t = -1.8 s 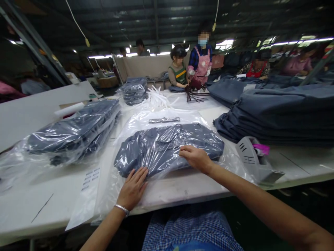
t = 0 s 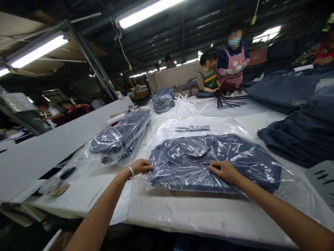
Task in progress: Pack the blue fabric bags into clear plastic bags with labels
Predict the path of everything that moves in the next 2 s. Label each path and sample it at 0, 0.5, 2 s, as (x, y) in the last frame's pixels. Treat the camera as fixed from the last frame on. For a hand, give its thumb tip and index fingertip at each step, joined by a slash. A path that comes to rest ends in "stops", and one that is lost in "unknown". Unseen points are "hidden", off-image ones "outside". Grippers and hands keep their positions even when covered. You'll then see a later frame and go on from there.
left hand: (156, 168)/(151, 172) (145, 163)/(147, 168) (164, 179)/(168, 171)

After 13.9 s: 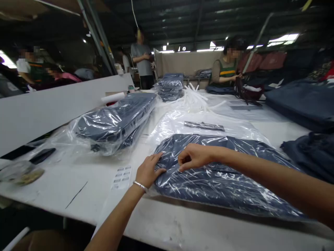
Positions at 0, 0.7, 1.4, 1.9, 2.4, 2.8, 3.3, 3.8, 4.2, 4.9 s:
blue fabric bag in clear plastic bag: (224, 173) (219, 172) (227, 172) (228, 171) (229, 168) (283, 101) (259, 222) (237, 200) (245, 203) (245, 203)
left hand: (164, 169)/(164, 153) (162, 168)/(160, 152) (171, 168)/(170, 155) (201, 189)/(203, 168) (201, 181)/(214, 167) (236, 136)/(207, 129) (226, 234)/(214, 213) outside (180, 199)/(181, 181) (107, 221)/(89, 214)
right hand: (181, 172)/(183, 170) (168, 169)/(167, 157) (233, 212)/(223, 213) (243, 214)/(241, 209) (242, 192)/(239, 185) outside (253, 155)/(250, 153) (237, 178)/(230, 162) outside/(268, 224) outside/(160, 228)

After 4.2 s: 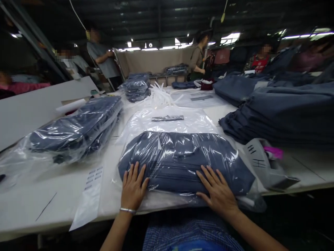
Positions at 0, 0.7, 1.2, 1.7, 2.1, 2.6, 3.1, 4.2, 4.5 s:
white sheet of barcode labels: (89, 195) (95, 193) (99, 227) (98, 221) (101, 220) (99, 228) hidden (90, 187) (90, 187)
small barcode sticker: (87, 189) (87, 189) (89, 203) (92, 220) (91, 222) (87, 224) (48, 230) (174, 163) (179, 152)
left hand: (147, 177)/(145, 164) (86, 215)/(65, 216) outside (91, 230)/(71, 220) (91, 231)/(67, 223) (80, 232)/(50, 230) (28, 249)/outside (173, 163)/(168, 149) (180, 150)/(176, 140)
right hand: (200, 190)/(198, 172) (130, 207)/(128, 198) (104, 203)/(105, 206) (97, 218)/(99, 216) (96, 220)/(98, 218) (95, 217)/(97, 217) unknown

